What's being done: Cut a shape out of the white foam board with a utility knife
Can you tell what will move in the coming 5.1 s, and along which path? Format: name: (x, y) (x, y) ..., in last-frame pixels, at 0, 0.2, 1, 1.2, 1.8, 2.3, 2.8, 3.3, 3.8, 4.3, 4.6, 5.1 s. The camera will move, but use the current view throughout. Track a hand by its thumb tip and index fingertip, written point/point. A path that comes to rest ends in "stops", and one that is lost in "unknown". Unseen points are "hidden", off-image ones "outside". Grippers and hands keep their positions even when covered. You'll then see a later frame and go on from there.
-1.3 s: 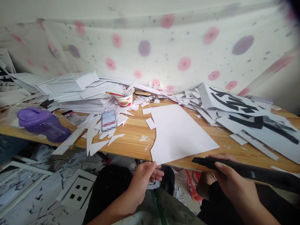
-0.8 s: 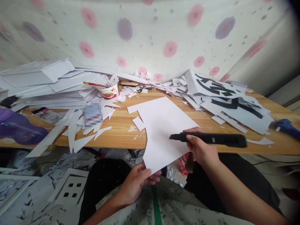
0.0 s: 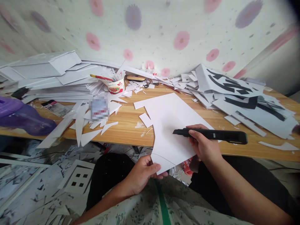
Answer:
black utility knife: (212, 134) (201, 145) (185, 149) (185, 154) (190, 161) (200, 168) (208, 143) (190, 152) (186, 152) (195, 163) (201, 172) (213, 185)
large white foam board: (172, 127) (176, 124) stops
left hand: (162, 165)/(163, 161) (160, 163)/(161, 166) (160, 161)/(163, 167) (160, 161)/(164, 165) (161, 160)/(163, 166) (161, 159)/(163, 165) (160, 159)/(161, 153) (160, 159)/(161, 159) (160, 159)/(161, 162) (161, 157)/(162, 158) (161, 158)/(163, 158) (162, 158)/(164, 161)
right hand: (189, 130)/(188, 128) (174, 144)/(172, 139) (162, 153)/(158, 148) (163, 156)/(157, 151) (167, 159)/(161, 156) (173, 163)/(168, 159) (182, 139)/(182, 135) (167, 154)/(163, 147) (164, 155)/(159, 149) (169, 160)/(164, 155) (174, 164)/(169, 158) (183, 170)/(176, 163)

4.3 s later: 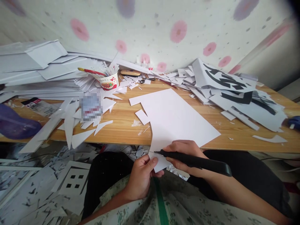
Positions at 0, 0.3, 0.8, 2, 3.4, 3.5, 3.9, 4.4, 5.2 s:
black utility knife: (195, 162) (201, 170) (214, 184) (199, 138) (177, 161) (177, 162) (178, 161) (179, 159) (191, 158)
large white foam board: (175, 120) (174, 121) (176, 120) (167, 119) stops
left hand: (159, 157)/(161, 157) (160, 157)/(161, 157) (160, 157)/(162, 160) (155, 155)/(155, 151) (152, 157)/(155, 159) (152, 156)/(155, 159) (152, 156)/(155, 159) (153, 157)/(154, 160) (143, 154)/(144, 156)
right hand: (168, 160)/(163, 154) (173, 163)/(168, 158) (182, 169)/(176, 162) (175, 135)/(175, 132) (154, 159)/(149, 155) (155, 160)/(149, 155) (158, 159)/(153, 157) (158, 158)/(154, 159) (165, 155)/(161, 154)

